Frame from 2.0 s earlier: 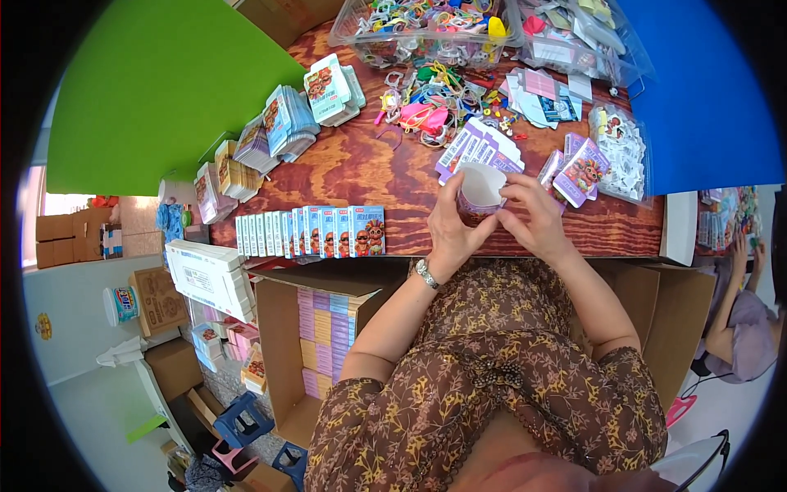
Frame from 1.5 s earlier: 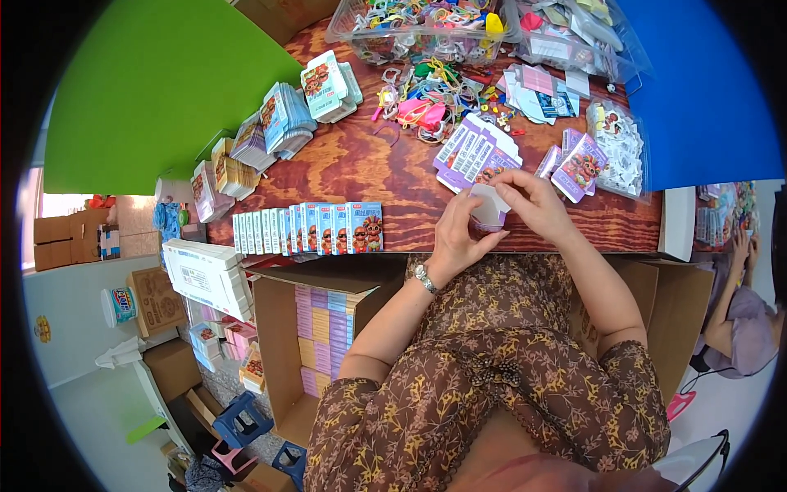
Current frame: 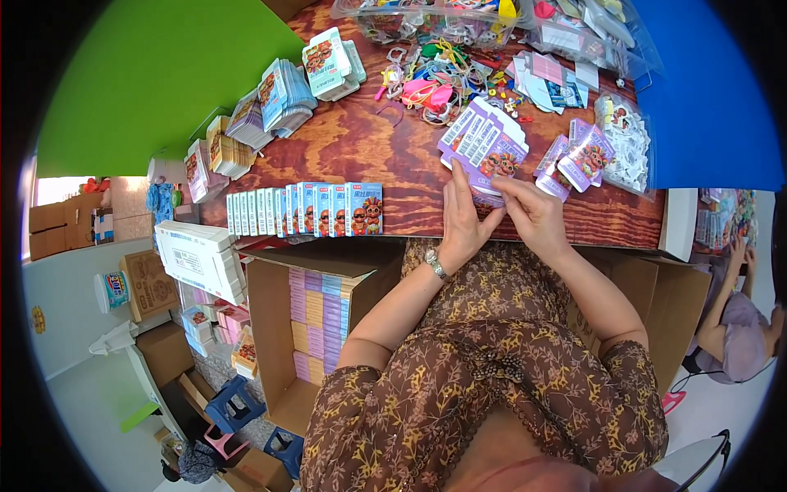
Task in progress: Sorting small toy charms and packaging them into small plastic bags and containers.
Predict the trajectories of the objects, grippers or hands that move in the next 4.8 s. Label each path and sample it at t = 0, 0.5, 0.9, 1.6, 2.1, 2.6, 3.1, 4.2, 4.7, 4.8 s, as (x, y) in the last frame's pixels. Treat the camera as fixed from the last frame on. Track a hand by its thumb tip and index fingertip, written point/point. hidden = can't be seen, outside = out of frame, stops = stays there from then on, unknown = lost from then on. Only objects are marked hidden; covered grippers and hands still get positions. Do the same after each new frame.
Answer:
purple printed carton: (487, 197) (494, 181) (533, 145) (566, 83) stops
purple printed carton: (496, 150) (496, 150) (512, 146) (511, 142) (495, 173) (496, 183) (489, 188) (492, 185) (490, 180) (490, 176)
left hand: (498, 207)/(452, 158) (497, 206)/(471, 156) (509, 196)/(480, 142) (504, 176)/(465, 124) (499, 198)/(467, 156) (496, 208)/(483, 172) (501, 207)/(464, 160) (500, 202)/(468, 155) (498, 201)/(466, 157) (495, 198)/(464, 151)
right hand: (506, 195)/(497, 181) (494, 194)/(490, 167) (525, 151)/(521, 129) (525, 151)/(525, 129) (501, 187)/(505, 162) (507, 192)/(503, 176) (502, 185)/(499, 172) (512, 187)/(506, 166) (502, 188)/(501, 175) (500, 184)/(500, 169)

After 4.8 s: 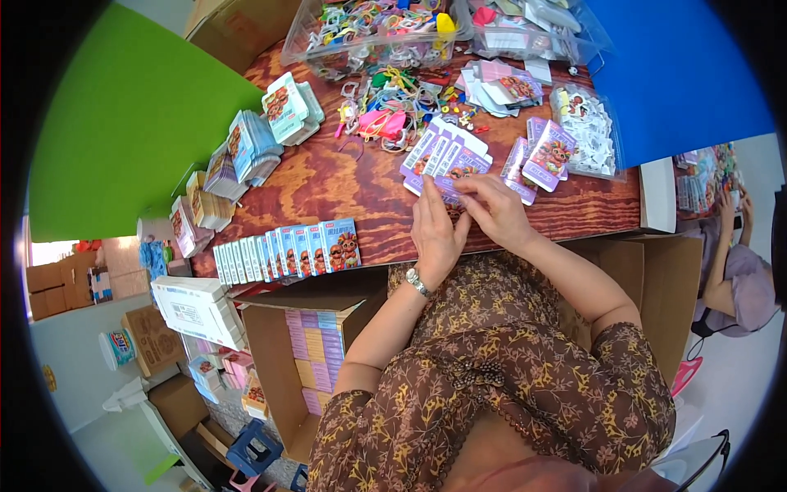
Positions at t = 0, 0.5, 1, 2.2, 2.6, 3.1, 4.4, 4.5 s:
purple printed carton: (450, 194) (506, 126) (522, 112) stops
purple printed carton: (462, 157) (462, 157) (464, 159) (449, 186) (446, 190) (451, 202) stops
left hand: (463, 212)/(423, 174) (470, 188)/(431, 150) (475, 195)/(445, 145) (466, 209)/(421, 169) (465, 212)/(430, 173) (468, 221)/(442, 185) (472, 216)/(423, 172) (472, 215)/(422, 173)
right hand: (463, 199)/(460, 185) (529, 109)/(528, 94) (505, 140)/(504, 119) (467, 194)/(461, 172) (467, 208)/(467, 185) (473, 205)/(466, 188) stops

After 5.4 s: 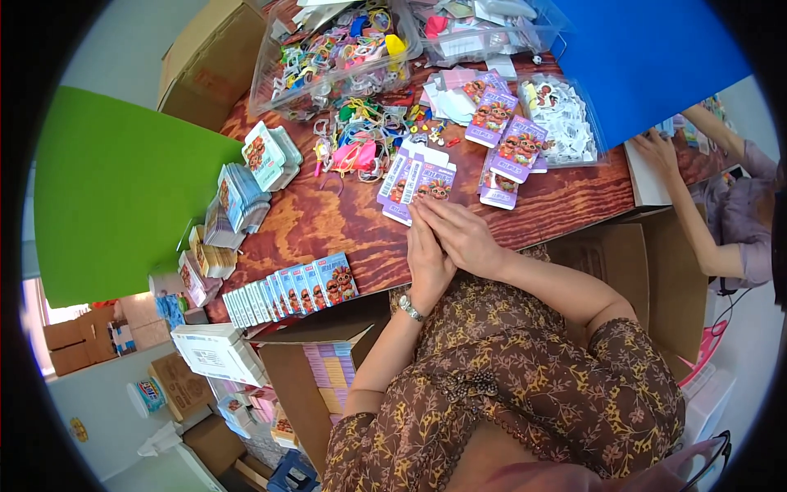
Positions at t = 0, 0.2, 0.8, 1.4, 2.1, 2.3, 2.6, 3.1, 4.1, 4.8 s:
purple printed carton: (435, 229) (437, 236) (448, 262) (514, 190) (527, 121) (503, 115) (503, 115) (503, 115) (503, 115) (501, 123)
stack of flat purple cartons: (417, 180) (417, 180) (417, 180) (417, 180) (426, 179) (415, 170) (418, 188) (201, 223) (210, 215) (218, 223)
left hand: (450, 239)/(411, 202) (450, 247)/(415, 206) (446, 262)/(436, 238) (436, 270)/(421, 243) (425, 189)/(383, 169) (423, 197)/(400, 183) (417, 219)/(412, 204) (196, 233)/(186, 238) (217, 199)/(202, 193) (470, 103)/(461, 91)
right hand: (438, 232)/(422, 205) (442, 234)/(426, 209) (460, 249)/(458, 211) (524, 187)/(520, 171) (542, 111)/(557, 89) (519, 142)/(527, 103) (473, 221)/(462, 189) (460, 250)/(441, 221) (438, 284)/(420, 272) (490, 91)/(483, 72)

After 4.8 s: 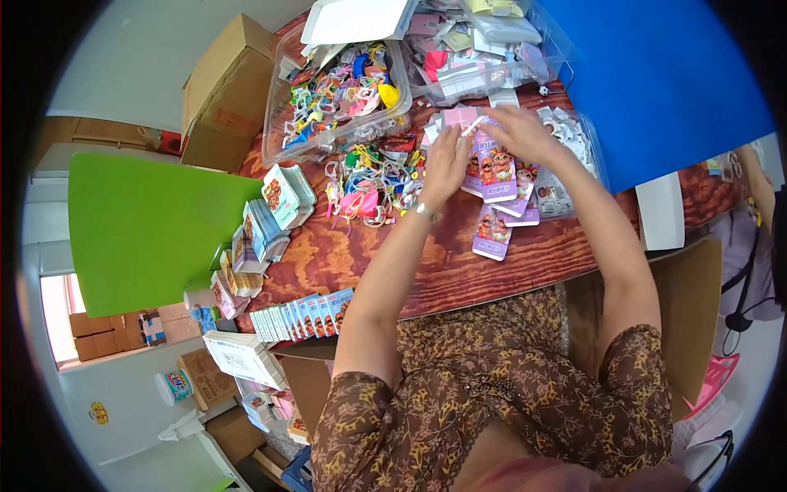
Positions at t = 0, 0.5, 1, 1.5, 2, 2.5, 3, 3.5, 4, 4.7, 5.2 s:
purple printed carton: (478, 128) (476, 142) (413, 223) (411, 288) (410, 270) (407, 272) (406, 250) (364, 268) (379, 273) (425, 252) (422, 256)
purple printed carton: (475, 170) (460, 199) (456, 203) stops
purple printed carton: (497, 169) (496, 216) stops
pink card packet: hidden hidden (466, 138) (466, 138) (466, 138) (466, 138) (466, 138) (466, 138) (463, 136) (416, 262) (419, 261)
left hand: (469, 146)/(461, 131) (468, 158)/(459, 137) (410, 247)/(390, 219) (429, 324)/(431, 253) (441, 283)/(396, 242) (429, 273)/(387, 247) (420, 275)/(378, 237) (404, 274)/(345, 239) (412, 279)/(372, 257) (445, 264)/(405, 243) (436, 266)/(397, 241)
right hand: (486, 135)/(480, 112) (489, 203)/(481, 177) (446, 225)/(432, 192) (438, 290)/(415, 286) (440, 284)/(428, 277) (437, 291)/(423, 284) (422, 264)/(414, 230) (406, 234)/(390, 217) (468, 133)/(460, 123) (449, 261)/(439, 251) (443, 265)/(436, 255)

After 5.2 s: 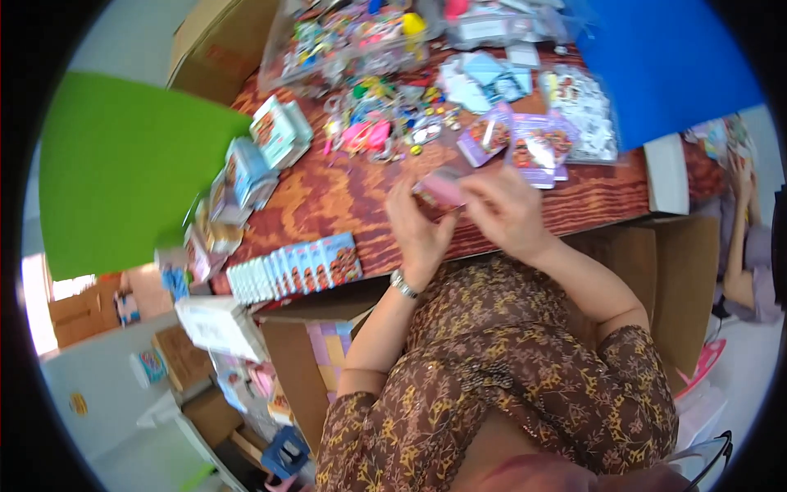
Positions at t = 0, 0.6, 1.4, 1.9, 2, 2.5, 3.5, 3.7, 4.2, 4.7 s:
purple printed carton: (437, 196) (431, 196) (418, 213) (412, 208) (413, 197) (419, 181) (427, 184) (434, 183) (436, 180) (442, 183)
pink card packet: (445, 189) (429, 193) (414, 211) (409, 206) (408, 195) hidden hidden hidden hidden hidden
pale translucent loop charm: hidden (460, 112) (425, 114) (414, 105) (407, 97) (410, 165) (416, 172) (418, 168) (434, 171) (440, 173)
left hand: (449, 209)/(410, 176) (441, 212)/(408, 183) (434, 228)/(390, 200) (432, 222)/(388, 198) (432, 212)/(388, 190) (441, 193)/(396, 177) (446, 201)/(405, 177) (446, 204)/(415, 177) (453, 198)/(414, 163) (448, 199)/(418, 158)
right hand: (471, 197)/(466, 183) (528, 109)/(521, 96) (432, 109)/(428, 104) (422, 92)/(423, 86) (423, 89)/(424, 83) (415, 156)/(419, 154) (426, 172)/(414, 142) (422, 180)/(404, 152) (452, 169)/(449, 160) (440, 175)/(439, 161)

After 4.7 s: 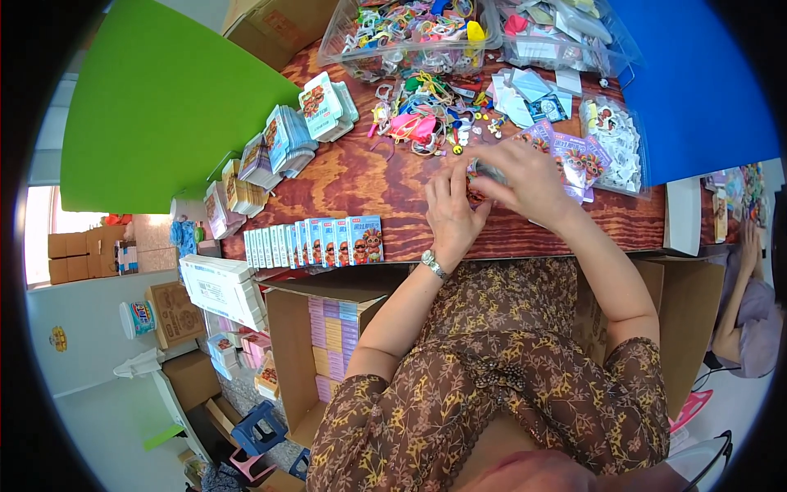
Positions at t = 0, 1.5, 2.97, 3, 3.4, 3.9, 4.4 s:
purple printed carton: (481, 184) (490, 184) (492, 183) (491, 183) (493, 190) (498, 192) (505, 190)
left hand: (483, 201)/(464, 156) (490, 202)/(478, 159) (502, 197)/(478, 155) (502, 199)/(478, 157) (503, 207)/(482, 165) (507, 212)/(485, 166) (514, 209)/(491, 165)
right hand: (484, 174)/(486, 161) (505, 177)/(496, 160) (605, 114)/(613, 117) (602, 115)/(611, 118) (616, 124)/(618, 120) (600, 157)/(607, 153) (601, 162)/(604, 155)

